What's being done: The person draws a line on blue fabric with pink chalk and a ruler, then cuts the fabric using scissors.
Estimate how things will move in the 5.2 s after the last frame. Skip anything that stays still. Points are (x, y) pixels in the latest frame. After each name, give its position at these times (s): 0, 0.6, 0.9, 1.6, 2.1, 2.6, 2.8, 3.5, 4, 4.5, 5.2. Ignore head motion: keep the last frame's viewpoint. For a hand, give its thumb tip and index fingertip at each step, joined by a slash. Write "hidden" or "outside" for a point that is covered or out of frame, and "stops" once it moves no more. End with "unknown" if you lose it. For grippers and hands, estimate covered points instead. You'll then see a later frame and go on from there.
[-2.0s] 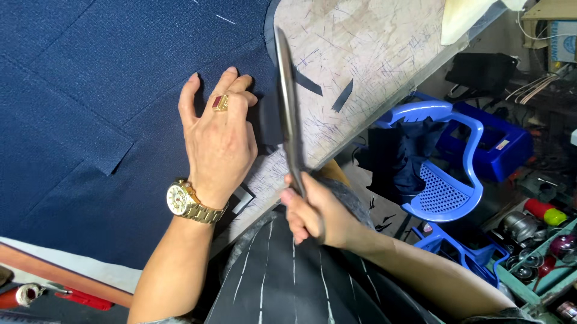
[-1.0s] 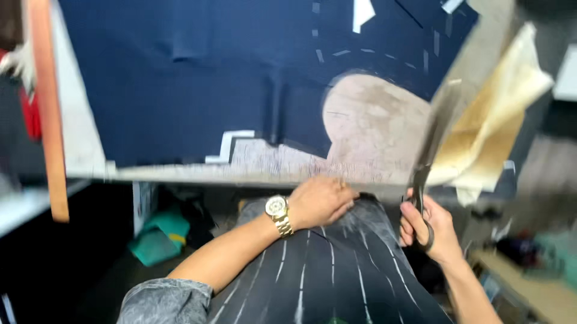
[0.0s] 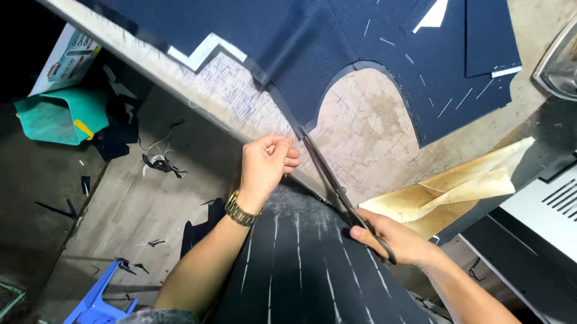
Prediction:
large tailor's scissors: (343, 193) (335, 186) (335, 185) (329, 181) (330, 181) (330, 181) (327, 176) (326, 170) (325, 161) (351, 178) (364, 32)
navy blue jacket fabric panel: (298, 31) (298, 31) (298, 31) (298, 31) (298, 31) (298, 31) (298, 31) (298, 31) (298, 31) (298, 31) outside
left hand: (288, 141)/(295, 144) (297, 129)/(300, 137) (297, 127)/(301, 136) (295, 127)/(299, 135) (296, 126)/(300, 135) (295, 127)/(299, 134) (294, 127)/(298, 135) (294, 128)/(298, 133) (293, 129)/(298, 133) (292, 129)/(288, 123) (305, 111)/(299, 104)
right hand: (351, 229)/(354, 234) (345, 221)/(342, 219) (344, 220)/(338, 218) (337, 218)/(338, 218) (338, 217)/(335, 213) (337, 216)/(342, 219) (336, 213)/(339, 215) (336, 208)/(337, 212) (335, 198)/(338, 206) (358, 224)/(366, 221) (315, 84)/(346, 73)

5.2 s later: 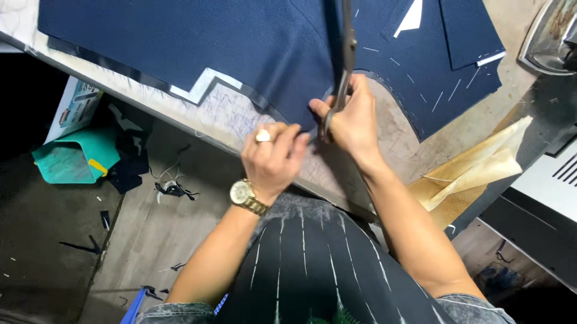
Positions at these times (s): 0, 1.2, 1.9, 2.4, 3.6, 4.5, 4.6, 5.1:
large tailor's scissors: (348, 50) (383, 41) (379, 168) (362, 157) (343, 154) (335, 147) (336, 147) (327, 140)
navy blue jacket fabric panel: (270, 36) (285, 44) (286, 37) stops
left hand: (303, 130)/(296, 125) (280, 137)/(287, 124) (298, 144)/(301, 135) (278, 133)/(284, 132) (285, 122)/(291, 125) stops
right hand: (309, 103)/(337, 89) (341, 92)/(364, 78) (405, 197)/(407, 206) (392, 182)/(407, 197) (364, 189)/(361, 189) (356, 180)/(360, 184) (355, 181)/(361, 185) (348, 170)/(356, 175)

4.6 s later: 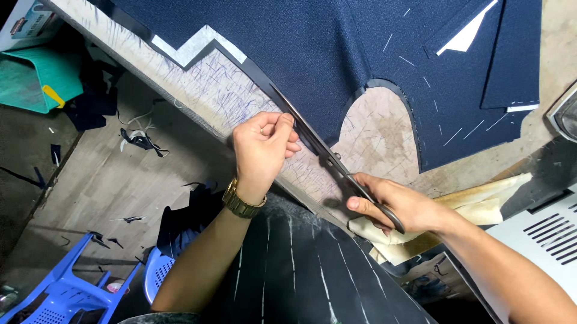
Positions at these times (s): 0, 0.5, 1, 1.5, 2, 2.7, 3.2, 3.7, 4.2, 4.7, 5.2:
large tailor's scissors: (334, 159) (328, 150) (319, 139) (319, 137) (314, 130) (312, 123) (312, 118) (306, 109) (301, 104) (312, 116) (294, 192)
thin dark fabric strip with white tape: (305, 140) (300, 135) (292, 129) (278, 110) (275, 106) (279, 106) (281, 105) (283, 106) (283, 107) (288, 112) (271, 103)
left hand: (287, 117)/(293, 122) (286, 119)/(291, 124) (283, 119)/(290, 124) (230, 84)/(241, 90) (238, 73)/(246, 80) (238, 73)/(248, 81) (238, 72)/(248, 81) (240, 71)/(248, 80) (240, 72)/(249, 80) (241, 74)/(251, 83) (139, 1)/outside
right hand: (346, 203)/(349, 205) (343, 191)/(348, 195) (334, 181)/(340, 186) (335, 181)/(341, 186) (332, 175)/(339, 178) (333, 167)/(342, 172) (333, 163)/(344, 168) (325, 153)/(338, 160) (323, 148)/(335, 152) (333, 170)/(344, 168) (281, 240)/(288, 243)

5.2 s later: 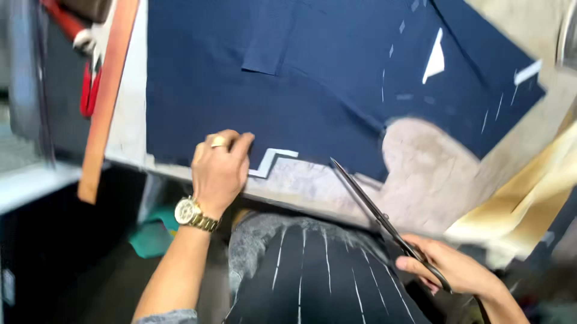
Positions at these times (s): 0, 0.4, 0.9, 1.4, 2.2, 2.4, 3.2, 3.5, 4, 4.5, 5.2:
large tailor's scissors: (382, 221) (265, 256) (237, 225) (233, 223) (234, 222) (235, 216) (271, 267) (320, 279) (310, 64) (306, 110) (292, 228)
thin dark fabric strip with white tape: (329, 167) (329, 167) (329, 167) (329, 167) (329, 167) (329, 167) (292, 199) hidden hidden hidden hidden
left hand: (240, 151)/(248, 138) (221, 159)/(226, 156) (218, 157)/(224, 158) (218, 157)/(225, 158) (218, 157)/(224, 159) (219, 157)/(225, 159) (261, 212)/(269, 201) (258, 215)/(264, 212) (257, 120)/(277, 116) (243, 152)/(265, 142) (243, 153)/(269, 143)
right hand: (394, 264)/(402, 266) (256, 294)/(252, 276) (205, 254)/(212, 249) (202, 249)/(207, 243) (203, 250)/(210, 240) (204, 242)/(210, 235) (236, 295)/(238, 274) (275, 285)/(290, 277) (301, 105)/(315, 89) (296, 151)/(309, 134) (276, 264)/(272, 265)

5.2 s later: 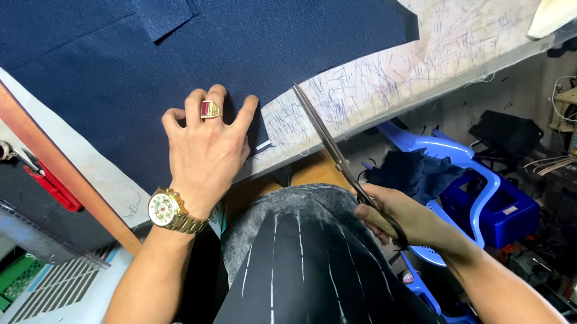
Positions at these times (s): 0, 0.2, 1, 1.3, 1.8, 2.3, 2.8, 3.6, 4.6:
large tailor's scissors: (343, 165) (340, 167) (334, 171) (349, 180) (398, 138) (398, 81) (398, 73) (395, 66) outside
navy blue jacket fabric panel: (189, 54) (189, 54) (189, 54) (189, 54) (189, 54) (189, 54) (189, 54) (189, 54) outside
left hand: (235, 133)/(250, 100) (236, 134)/(252, 99) (235, 132)/(253, 101) (232, 131)/(250, 106) (233, 136)/(247, 109) (239, 131)/(252, 105) (240, 130)/(254, 103) (241, 126)/(254, 98) outside
right hand: (354, 212)/(349, 212) (348, 214)/(347, 214) (331, 217)/(340, 220) (360, 229)/(347, 215) (415, 176)/(411, 166) (443, 115)/(416, 88) (442, 107)/(414, 76) (450, 101)/(419, 73) (491, 37)/(520, 11)

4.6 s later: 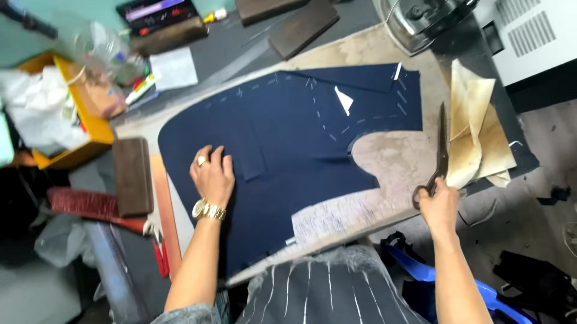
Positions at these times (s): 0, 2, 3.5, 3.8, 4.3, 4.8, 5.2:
large tailor's scissors: (441, 162) (448, 151) stops
navy blue jacket fabric panel: (279, 148) (418, 158) (279, 142) (279, 157) (279, 159) (272, 156) (283, 148)
left hand: (228, 158)/(222, 148) (317, 100)/(313, 101) (248, 158)/(243, 143) (293, 189)/(293, 175) (305, 191)/(303, 171) (277, 182)/(268, 163) (288, 145)/(282, 125)
right hand: (423, 189)/(435, 178) (426, 239)/(518, 167) (379, 166)/(394, 145) (382, 165)/(389, 156) (334, 189)/(340, 173) (353, 165)/(359, 154) (335, 138)/(339, 124)

